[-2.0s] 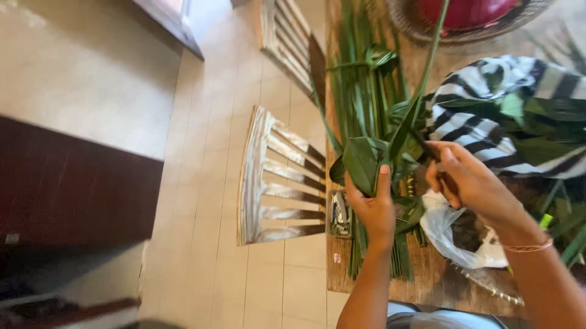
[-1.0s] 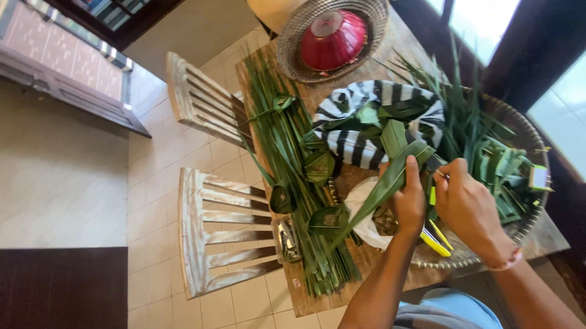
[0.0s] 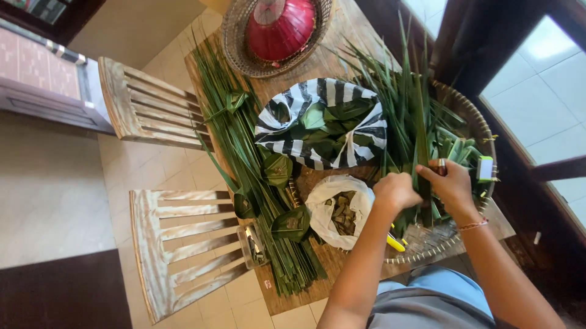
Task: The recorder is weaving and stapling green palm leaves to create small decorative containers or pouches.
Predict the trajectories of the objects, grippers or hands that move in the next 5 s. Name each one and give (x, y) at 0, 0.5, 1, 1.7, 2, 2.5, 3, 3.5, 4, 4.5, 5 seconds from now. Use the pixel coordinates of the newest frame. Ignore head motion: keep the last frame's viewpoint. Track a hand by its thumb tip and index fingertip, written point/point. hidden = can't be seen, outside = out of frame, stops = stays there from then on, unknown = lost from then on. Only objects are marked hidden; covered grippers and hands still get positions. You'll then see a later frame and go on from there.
small dark-bladed knife: (441, 164) (394, 101) (396, 89) (293, 164) (300, 169) (250, 198) (275, 197) (319, 174) (380, 155) (433, 157) (417, 142)
folded palm leaf pouch: (356, 136) (306, 105) (355, 123) hidden hidden hidden hidden hidden hidden hidden hidden
folded palm leaf pouch: (277, 169) (277, 169) (277, 169) (277, 169) (277, 169) (237, 203) (262, 197) (316, 163) (349, 150) (335, 154) (321, 158)
left hand: (422, 201)/(407, 189) (305, 121)/(296, 117) (349, 126)/(350, 110) (256, 183)/(255, 179) (252, 210)/(249, 204) (230, 223)/(233, 219) (245, 221)/(249, 213) (335, 197)/(336, 179) (350, 175)/(349, 180) (434, 192)/(417, 184) (322, 169)/(311, 164)
right hand: (418, 168)/(427, 170) (364, 117)/(388, 94) (383, 116)/(385, 89) (293, 178)/(291, 175) (292, 174)/(295, 171) (247, 216)/(248, 209) (284, 196)/(276, 197) (344, 207)/(314, 176) (384, 170)/(390, 167) (407, 171)/(417, 160) (390, 156)/(407, 139)

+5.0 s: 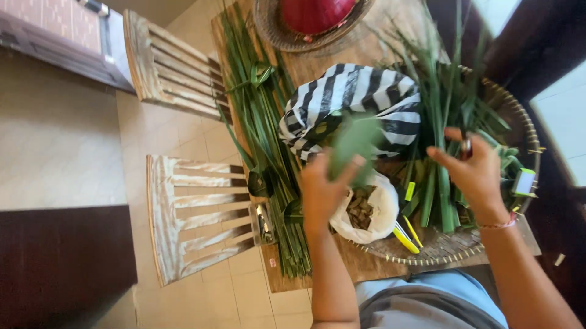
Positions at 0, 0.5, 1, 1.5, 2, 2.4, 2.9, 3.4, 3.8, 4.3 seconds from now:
small dark-bladed knife: (465, 143) (405, 118) (411, 97) (343, 142) (293, 191) (277, 187) (338, 174) (359, 157) (399, 167) (432, 154)
folded palm leaf pouch: (355, 146) (361, 119) (394, 128) hidden hidden hidden hidden hidden hidden hidden
folded palm leaf pouch: (294, 212) (294, 212) (294, 212) (294, 212) (293, 214) (235, 209) (299, 185) (334, 158) (362, 150) (392, 127)
left hand: (361, 160)/(347, 152) (345, 124)/(332, 117) (383, 140)/(386, 119) (294, 154)/(292, 150) (310, 228)/(277, 209) (246, 212)/(246, 207) (311, 188)/(309, 181) (343, 172)/(341, 163) (378, 165)/(377, 167) (402, 143)/(398, 147)
right hand: (431, 153)/(453, 137) (391, 135)/(392, 130) (390, 122)/(396, 120) (331, 153)/(328, 132) (301, 201)/(307, 195) (261, 189)/(265, 176) (345, 182)/(342, 167) (373, 188)/(368, 163) (399, 171)/(404, 167) (428, 158)/(435, 152)

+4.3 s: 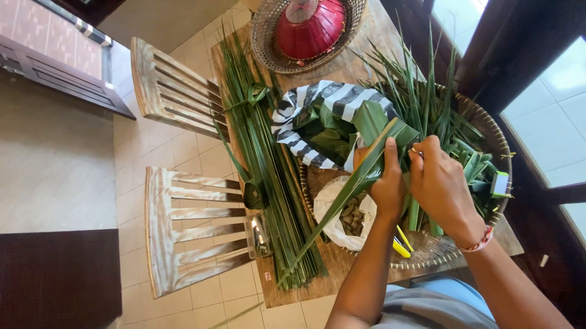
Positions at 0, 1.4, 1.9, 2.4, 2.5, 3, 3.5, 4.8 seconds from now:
small dark-bladed knife: (417, 151) (431, 126) (383, 122) (297, 129) (282, 137) (294, 133) (280, 132) (377, 149)
folded palm leaf pouch: (380, 128) (334, 151) (366, 142) hidden hidden hidden hidden hidden
folded palm leaf pouch: (295, 130) (295, 130) (295, 130) (295, 130) (295, 130) (298, 130) (249, 146) (361, 156)
left hand: (389, 142)/(386, 146) (340, 159)/(324, 166) (359, 146)/(355, 134) (272, 132)/(268, 128) (267, 141)/(263, 139) (285, 135)/(278, 131) (234, 151)/(235, 148) (373, 171)/(368, 159)
right hand: (414, 154)/(420, 149) (399, 148)/(420, 123) (365, 129)/(368, 123) (289, 144)/(289, 130) (276, 154)/(275, 144) (288, 148)/(289, 141) (272, 146)/(273, 142) (392, 167)/(388, 152)

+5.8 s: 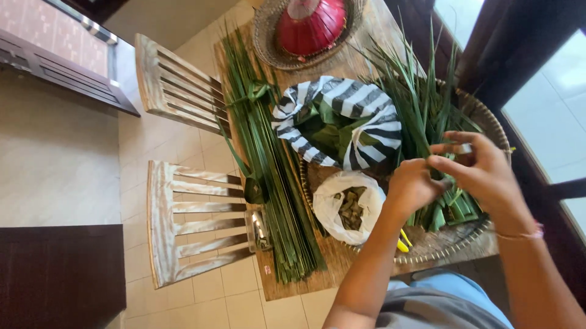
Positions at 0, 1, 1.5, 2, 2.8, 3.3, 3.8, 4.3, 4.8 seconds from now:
small dark-bladed knife: (463, 149) (346, 86) (270, 95) (277, 86) (245, 91) (302, 131) (395, 146) (419, 156) (448, 168)
black and white striped plastic bag: (336, 123) (350, 119) (345, 114) stops
folded palm leaf pouch: (363, 137) (335, 134) hidden hidden hidden hidden hidden hidden hidden
folded palm leaf pouch: (259, 92) (259, 92) (259, 92) (263, 92) (205, 97) (253, 130) (368, 137) (400, 141) (400, 130)
left hand: (452, 180)/(439, 170) (335, 134)/(332, 124) (253, 113)/(251, 108) (268, 103)/(263, 98) (208, 105)/(221, 99) (262, 141)/(264, 138) (375, 146)/(368, 154) (407, 153)/(401, 158) (406, 142)/(402, 155)
right hand: (440, 156)/(452, 138) (329, 116)/(332, 106) (260, 113)/(256, 112) (269, 97)/(270, 91) (239, 105)/(233, 108) (305, 120)/(296, 122) (403, 166)/(396, 142) (426, 170)/(420, 144) (444, 161)/(442, 169)

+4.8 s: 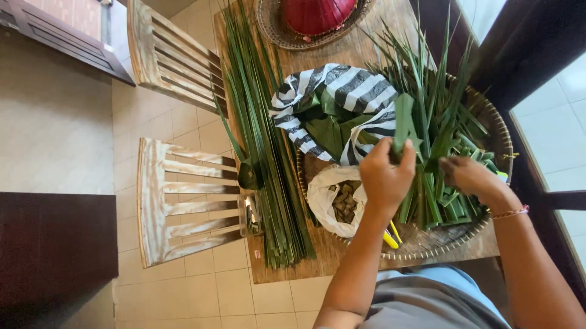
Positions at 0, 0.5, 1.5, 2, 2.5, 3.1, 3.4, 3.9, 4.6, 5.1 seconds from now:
small dark-bladed knife: (447, 166) (395, 113) (375, 110) (394, 59) (293, 111) (244, 160) (234, 179) (308, 156) (449, 102) (460, 135)
black and white striped plastic bag: (334, 114) (334, 114) (347, 110) (345, 97) (334, 120) stops
folded palm leaf pouch: (404, 128) (318, 109) hidden hidden hidden hidden hidden hidden hidden hidden
folded palm leaf pouch: (249, 175) (249, 175) (249, 175) (249, 175) (249, 175) (219, 178) (220, 188) (277, 157) (386, 128) (352, 128)
left hand: (408, 141)/(403, 154) (314, 130)/(313, 121) (282, 116)/(263, 89) (283, 78)/(275, 72) (249, 136)/(235, 135) (224, 184)/(222, 185) (209, 199)/(207, 199) (296, 176)/(283, 155) (392, 146)/(395, 149) (455, 189)/(422, 183)
right hand: (444, 159)/(441, 167) (370, 123)/(377, 110) (360, 133)/(370, 95) (369, 69)/(382, 45) (280, 135)/(280, 116) (244, 169)/(248, 168) (234, 177)/(235, 170) (317, 163)/(308, 145) (452, 118)/(464, 117) (435, 142)/(436, 135)

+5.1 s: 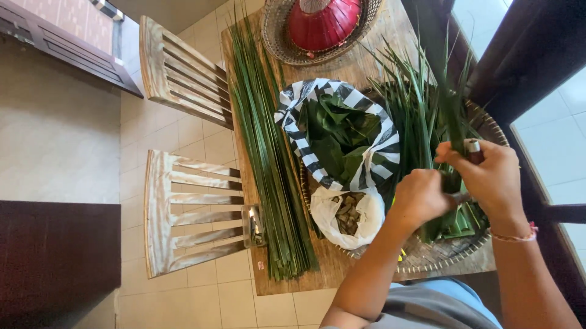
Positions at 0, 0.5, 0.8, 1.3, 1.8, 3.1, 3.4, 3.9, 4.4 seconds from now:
small dark-bladed knife: (472, 146) (445, 146) (405, 139) (301, 184) (308, 211) (287, 168) (293, 163) (289, 169) (284, 188)
folded palm leaf pouch: (366, 138) (335, 139) hidden hidden hidden hidden hidden hidden hidden
bunch of long palm leaf strips: (267, 155) (267, 155) (267, 155) (267, 155) (275, 155) (279, 158) (283, 158) (279, 163) (273, 160)
left hand: (468, 200)/(433, 194) (337, 144)/(330, 157) (327, 152)/(307, 139) (252, 212)/(243, 207) (287, 223)/(284, 219) (310, 220)/(301, 207) (306, 218)/(299, 209) (277, 216)/(280, 211) (275, 222)/(279, 219)
right hand: (446, 153)/(447, 146) (419, 152)/(428, 143) (383, 156)/(386, 146) (292, 203)/(290, 197) (302, 221)/(305, 217) (292, 178)/(294, 168) (298, 175)/(304, 172) (281, 177)/(287, 175) (273, 197)/(283, 199)

